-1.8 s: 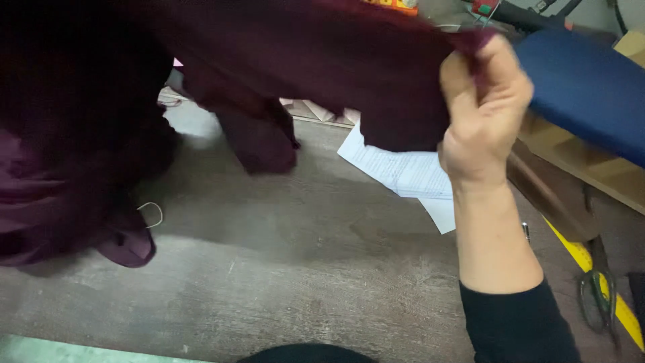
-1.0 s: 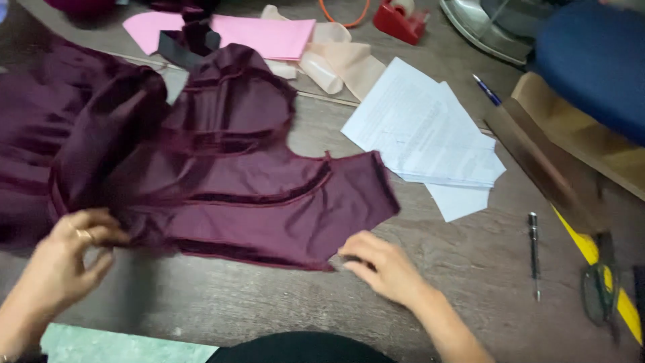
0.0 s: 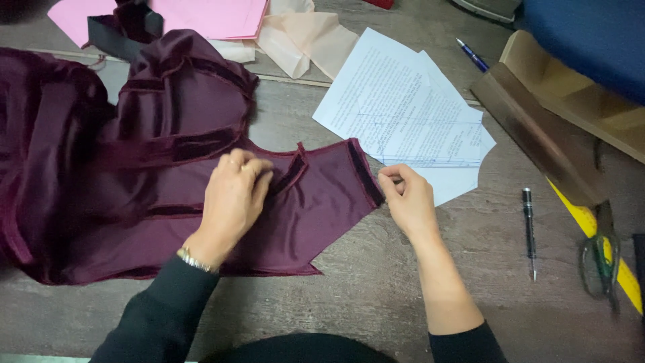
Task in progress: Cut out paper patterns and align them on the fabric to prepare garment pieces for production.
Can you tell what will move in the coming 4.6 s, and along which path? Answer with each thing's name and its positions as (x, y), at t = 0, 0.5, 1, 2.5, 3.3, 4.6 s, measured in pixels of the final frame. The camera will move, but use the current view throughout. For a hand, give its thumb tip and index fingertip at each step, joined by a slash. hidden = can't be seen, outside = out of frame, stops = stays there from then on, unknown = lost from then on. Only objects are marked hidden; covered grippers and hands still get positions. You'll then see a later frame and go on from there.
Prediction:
maroon velvet garment: (151, 171) (168, 169) (178, 161) (182, 166) (161, 161) (164, 161)
left hand: (267, 177)/(266, 168) (321, 161)/(318, 150) (341, 162)/(340, 147) (313, 144)/(325, 139) (297, 162)/(292, 153) (299, 159)/(296, 152)
right hand: (383, 180)/(382, 176) (382, 172)/(380, 172) (368, 173)/(370, 174) (385, 184)/(387, 179) (389, 176)/(384, 175) (368, 166)/(369, 160)

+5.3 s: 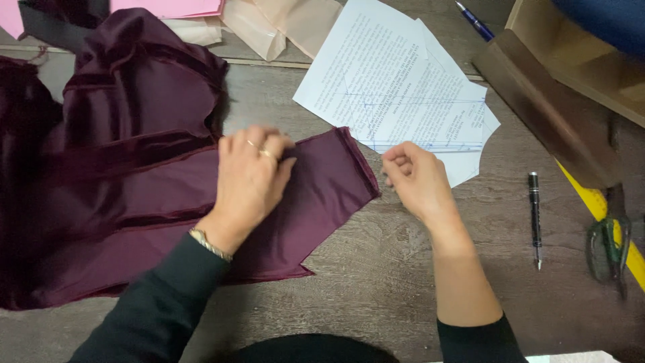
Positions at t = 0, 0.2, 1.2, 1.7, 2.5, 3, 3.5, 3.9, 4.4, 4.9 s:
maroon velvet garment: (131, 169) (142, 170) (150, 173) (157, 172) (153, 174) (156, 172) (136, 176) (126, 174) stops
printed paper pattern with blue lines: (388, 81) (388, 81) (388, 81) (388, 81) (388, 81) (388, 81) (388, 81) (388, 81) (418, 67) (412, 75)
left hand: (292, 165)/(290, 150) (319, 197)/(329, 187) (342, 207)/(360, 191) (352, 207)/(370, 200) (341, 206)/(355, 193) (343, 197)/(372, 196) (311, 191)/(332, 179) (288, 163)/(300, 153) (315, 117)/(330, 100) (292, 187)/(301, 163)
right hand: (385, 163)/(385, 161) (376, 187)/(380, 179) (388, 189)/(384, 179) (394, 187)/(384, 182) (388, 190)/(387, 189) (396, 186)/(390, 177) (359, 180)/(345, 165) (352, 179)/(345, 159) (400, 148)/(393, 129) (330, 183)/(336, 150)

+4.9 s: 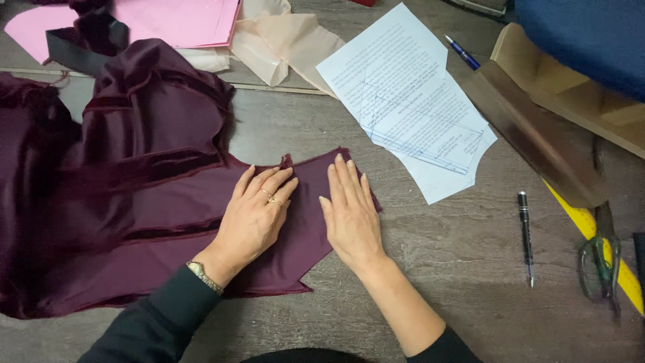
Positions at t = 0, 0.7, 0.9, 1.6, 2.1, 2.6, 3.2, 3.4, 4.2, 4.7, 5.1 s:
maroon velvet garment: (136, 187) (136, 187) (136, 187) (137, 188) (139, 185) (148, 184) (158, 181) (159, 182) (127, 184) stops
left hand: (287, 202)/(296, 180) (282, 205)/(292, 184) (285, 234)/(296, 223) (301, 246)/(322, 223) (296, 249)/(321, 229) (313, 235)/(332, 217) (333, 219)/(352, 207) (343, 223)/(361, 214) (283, 236)/(303, 224) (283, 239)/(305, 229) (278, 244)/(301, 234)
right hand: (323, 199)/(329, 168) (350, 194)/(341, 173) (351, 194)/(342, 172) (349, 194)/(341, 172) (349, 193)/(341, 172) (362, 185)/(348, 168) (398, 190)/(390, 179) (397, 189)/(389, 180) (340, 198)/(336, 166) (336, 204)/(334, 170) (338, 204)/(334, 170)

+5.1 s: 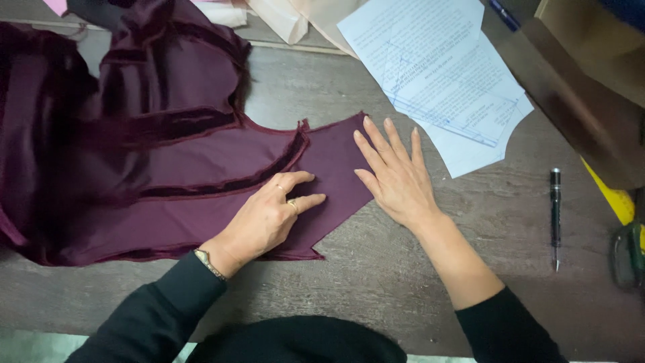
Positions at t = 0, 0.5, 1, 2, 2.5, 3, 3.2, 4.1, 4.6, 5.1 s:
maroon velvet garment: (149, 143) (149, 143) (149, 143) (149, 143) (149, 143) (139, 145) (136, 147) (167, 144) stops
left hand: (294, 208)/(318, 199) (332, 212)/(326, 165) (338, 214)/(329, 162) (299, 223)/(300, 175) (300, 247)/(305, 213) (279, 268)/(291, 253) (284, 278)/(301, 257) (348, 220)/(341, 165) stops
right hand: (357, 170)/(355, 134) (325, 174)/(326, 135) (342, 165)/(353, 127) (344, 167)/(354, 128) (344, 167)/(354, 128) (342, 167)/(353, 127) (342, 167)/(353, 128) (342, 165)/(355, 124) (348, 163)/(359, 120) (390, 144)/(402, 109)

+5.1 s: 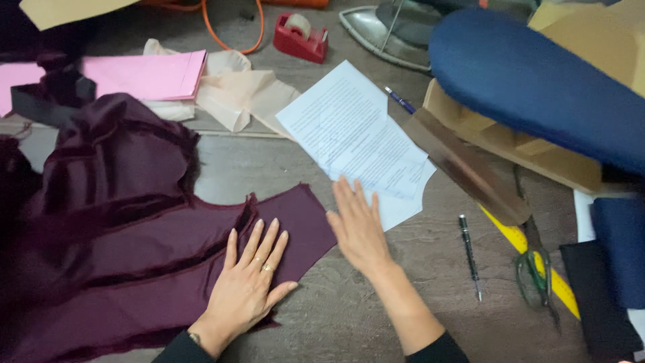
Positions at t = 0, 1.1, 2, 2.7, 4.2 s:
printed paper pattern with blue lines: (352, 134) (350, 134) (347, 134) (229, 191) (211, 245)
left hand: (297, 285)/(286, 234) (287, 133)/(283, 125) (315, 134)/(309, 133) (170, 259)/(179, 250) (174, 299)/(175, 294)
right hand: (328, 212)/(335, 182) (433, 201)/(432, 190) (429, 191)/(434, 185) (334, 217)/(330, 212) (302, 250)/(307, 244)

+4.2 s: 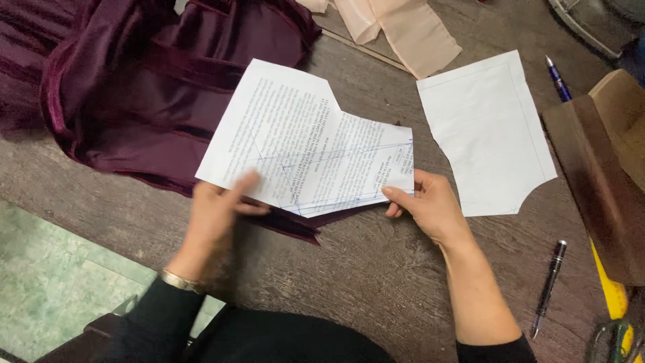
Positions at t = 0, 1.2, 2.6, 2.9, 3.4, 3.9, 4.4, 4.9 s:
left hand: (256, 175)/(255, 173) (255, 168)/(247, 157) (250, 169)/(253, 155) (249, 170)/(252, 157) (249, 170)/(252, 157) (248, 171)/(251, 158) (249, 171)/(252, 158) (246, 175)/(248, 164)
right hand: (383, 190)/(389, 188) (392, 193)/(395, 191) (313, 248)/(301, 227) (322, 254)/(307, 230) (325, 255)/(309, 231) (323, 256)/(309, 232) (324, 255)/(309, 232) (331, 248)/(319, 228)

